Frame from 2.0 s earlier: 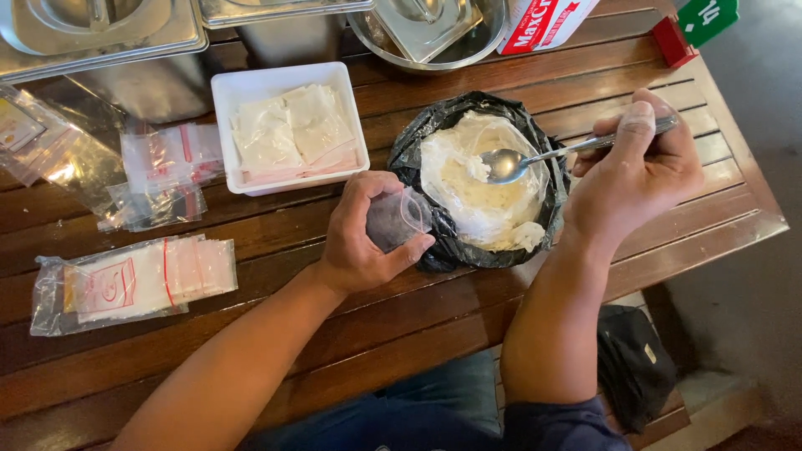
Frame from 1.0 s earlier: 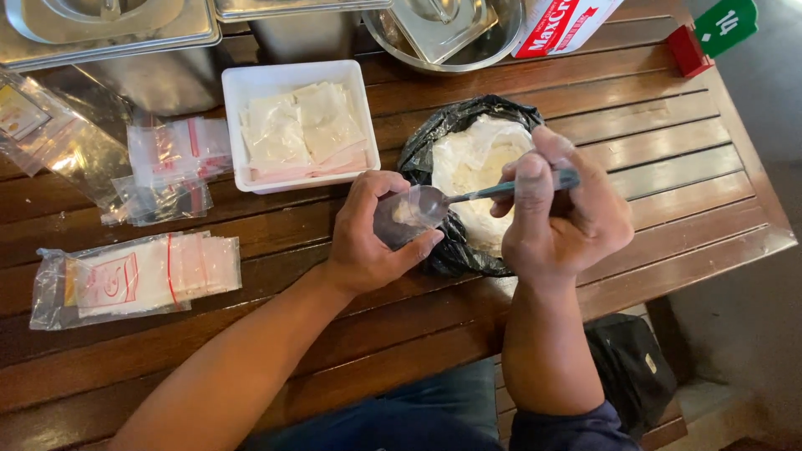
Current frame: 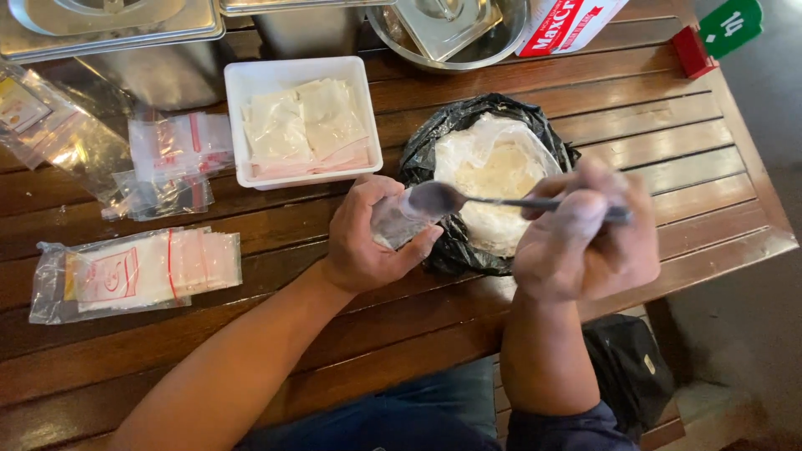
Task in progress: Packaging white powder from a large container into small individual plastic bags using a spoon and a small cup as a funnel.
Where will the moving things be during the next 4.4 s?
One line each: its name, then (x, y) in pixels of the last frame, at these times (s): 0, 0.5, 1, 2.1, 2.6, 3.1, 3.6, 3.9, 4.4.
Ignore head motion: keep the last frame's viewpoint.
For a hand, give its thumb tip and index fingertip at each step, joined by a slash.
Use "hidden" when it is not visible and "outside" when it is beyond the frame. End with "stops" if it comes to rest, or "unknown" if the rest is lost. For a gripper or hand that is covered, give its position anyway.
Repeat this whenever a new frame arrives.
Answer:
metal spoon: (511, 202) (565, 151) (544, 140) (586, 164) (524, 181) (467, 210) (447, 228) (476, 209) (542, 180)
left hand: (434, 228)/(399, 191) (432, 233)/(393, 192) (433, 232)/(397, 191) (437, 234)/(405, 191) (438, 233)/(407, 192) (431, 230)/(394, 188) (423, 222)/(384, 184) (427, 234)/(393, 191) (437, 240)/(407, 194)
right hand: (598, 206)/(584, 163) (630, 122)/(607, 121) (585, 114)/(567, 120) (672, 120)/(629, 149) (602, 151)/(576, 141) (528, 200)/(527, 169) (481, 251)/(491, 208) (551, 202)/(545, 170) (646, 150)/(608, 140)

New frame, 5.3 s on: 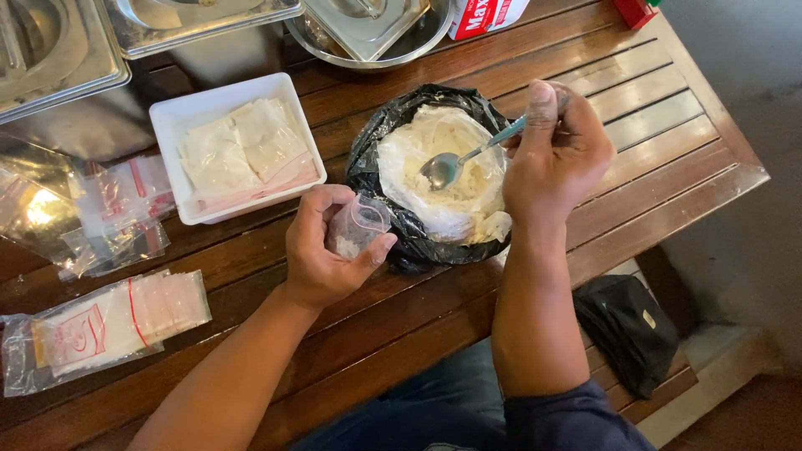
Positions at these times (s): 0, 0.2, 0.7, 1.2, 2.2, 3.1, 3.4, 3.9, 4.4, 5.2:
metal spoon: (489, 143) (502, 141) (502, 147) (419, 183) (489, 153) (481, 146) (480, 148) (504, 141) (487, 152) (412, 202)
small clear zip bag: (357, 227) (358, 226) (352, 225) (343, 222) (342, 219) (353, 221) (353, 221) (353, 222) (355, 223) (345, 221)
left hand: (389, 243)/(350, 198) (388, 242)/(348, 199) (387, 238)/(346, 202) (378, 230)/(342, 195) (369, 224)/(337, 193) (380, 224)/(346, 192) (380, 224)/(347, 193) (381, 225)/(349, 193) (382, 231)/(357, 193) (378, 223)/(347, 185)
right hand: (543, 84)/(519, 118) (563, 86)/(539, 123) (583, 95)/(553, 140) (482, 157)/(470, 137) (584, 141)/(559, 131) (541, 91)/(525, 90) (539, 91)/(520, 96) (579, 94)/(560, 94) (579, 107)/(537, 137) (452, 220)/(455, 182)

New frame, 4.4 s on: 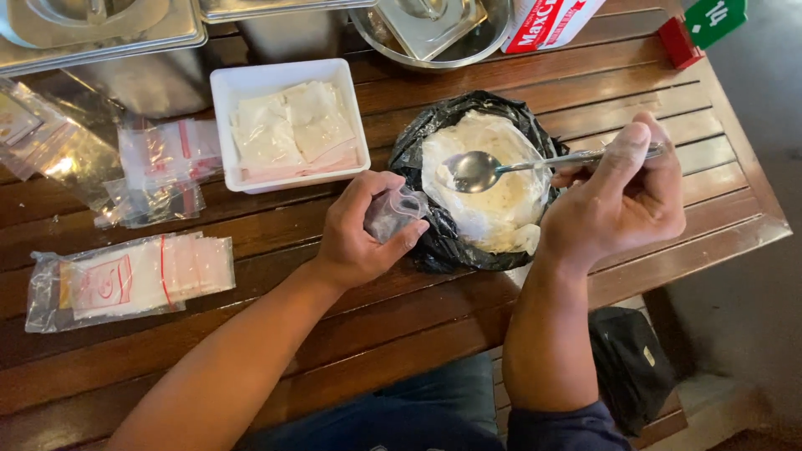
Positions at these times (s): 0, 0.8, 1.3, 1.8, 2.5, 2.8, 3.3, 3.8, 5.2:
metal spoon: (545, 163) (473, 200) (561, 167) (530, 166) (538, 161) stops
small clear zip bag: (395, 214) (386, 211) (388, 209) (379, 200) (319, 212) (293, 231) (290, 241) (299, 229) (307, 238)
left hand: (421, 226)/(402, 185) (418, 218)/(393, 177) (415, 218)/(388, 184) (388, 201)/(375, 184) (303, 201)/(314, 204) (286, 208)/(288, 222) (280, 214)/(282, 236) (309, 237)/(305, 236) (334, 260)/(339, 249)
right hand: (649, 132)/(596, 156) (510, 222)/(513, 186) (661, 191)/(645, 153) (579, 121)/(574, 109) (325, 201)/(330, 201) (295, 217)/(300, 221) (307, 230)/(310, 230) (321, 217)/(334, 223) (327, 218)/(331, 221)

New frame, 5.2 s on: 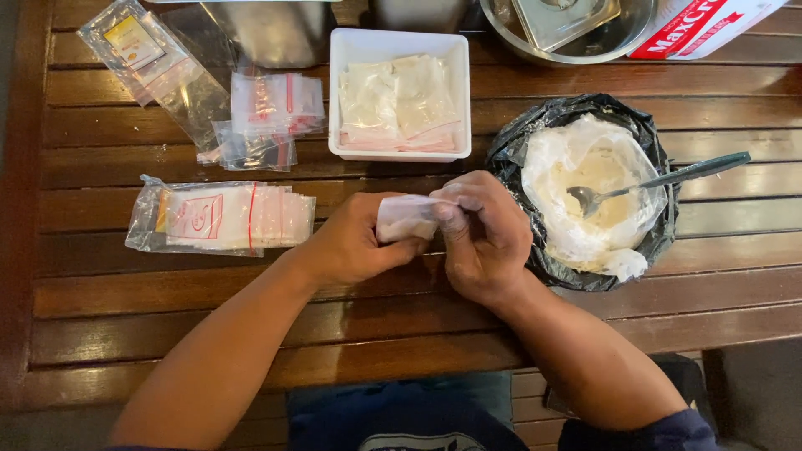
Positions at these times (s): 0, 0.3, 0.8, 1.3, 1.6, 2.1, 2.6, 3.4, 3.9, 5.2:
small clear zip bag: (407, 218) (410, 208) (407, 217) (413, 190) (375, 93) (360, 104) (356, 104) (370, 99) stops
small clear zip bag: hidden hidden hidden hidden hidden hidden hidden hidden (243, 147) (377, 218)
left hand: (423, 244)/(430, 234) (416, 221)/(427, 210) (410, 199)/(411, 218) (396, 207)/(407, 187) (390, 193)/(392, 206) (362, 200)/(374, 213) (355, 195)/(370, 206) (261, 236)/(250, 186) (266, 256)/(273, 197) (386, 248)/(397, 181)
right hand: (443, 204)/(442, 207) (445, 200)/(449, 202) (420, 214)/(421, 213) (444, 166)/(427, 173) (414, 77)/(386, 83) (375, 116)/(362, 105) (403, 143)/(380, 148) (375, 261)/(367, 236) (372, 267)/(360, 239) (396, 212)/(393, 218)

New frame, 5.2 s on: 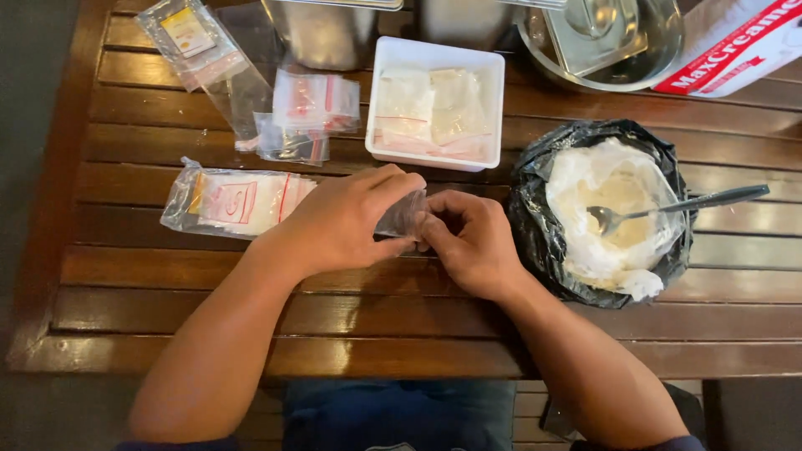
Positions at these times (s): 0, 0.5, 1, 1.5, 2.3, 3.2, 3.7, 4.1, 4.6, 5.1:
small clear zip bag: (402, 215) (406, 182) (414, 188) (422, 191) (416, 197) (422, 217) (421, 222) (424, 230) (430, 223) (454, 231)
left hand: (408, 245)/(425, 182) (437, 208)/(417, 218) (441, 211)/(418, 217) (417, 205)/(396, 220) (421, 222)/(396, 239) (446, 244)/(437, 187) (445, 250)/(439, 186) (448, 259)/(441, 201) (453, 251)/(443, 198) (473, 254)/(463, 209)
right hand: (422, 211)/(417, 217) (432, 216)/(430, 212) (432, 218)/(430, 211) (441, 203)/(443, 205) (442, 202)/(442, 196) (449, 206)/(454, 208) (428, 225)/(438, 218) (437, 239)/(444, 222) (505, 186)/(512, 175) (792, 165)/outside

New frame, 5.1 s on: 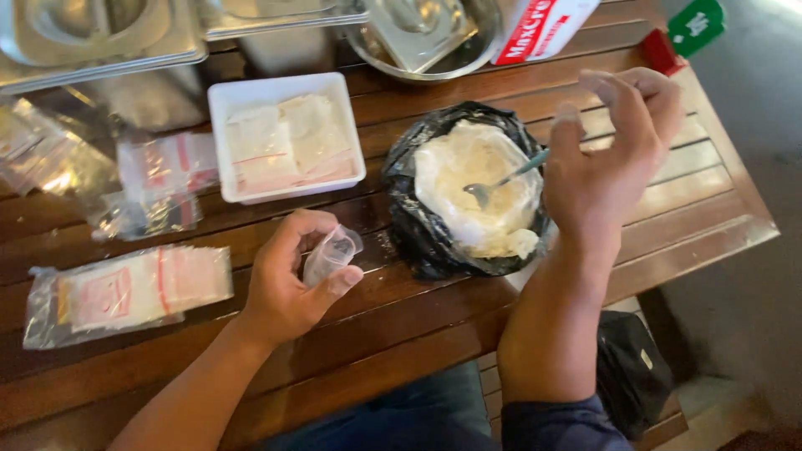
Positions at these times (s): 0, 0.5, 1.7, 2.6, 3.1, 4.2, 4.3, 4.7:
metal spoon: (520, 170) (526, 163) (550, 142) (486, 171) (436, 209) (454, 200) (471, 188) (551, 153)
small clear zip bag: (331, 254) (379, 219) (397, 218) (393, 219) (378, 211) stops
left hand: (353, 270)/(335, 229) (404, 231)/(381, 196) (421, 234)/(396, 194) (427, 233)/(393, 192) (411, 220)/(370, 188) (408, 219)/(368, 187) (407, 224)/(372, 190) (408, 223)/(376, 192)
right hand: (580, 112)/(583, 80) (550, 129)/(548, 117) (606, 88)/(583, 114) (541, 135)/(522, 131) (447, 203)/(453, 175) (521, 215)/(502, 186) (542, 192)/(536, 177) (615, 137)/(594, 118)

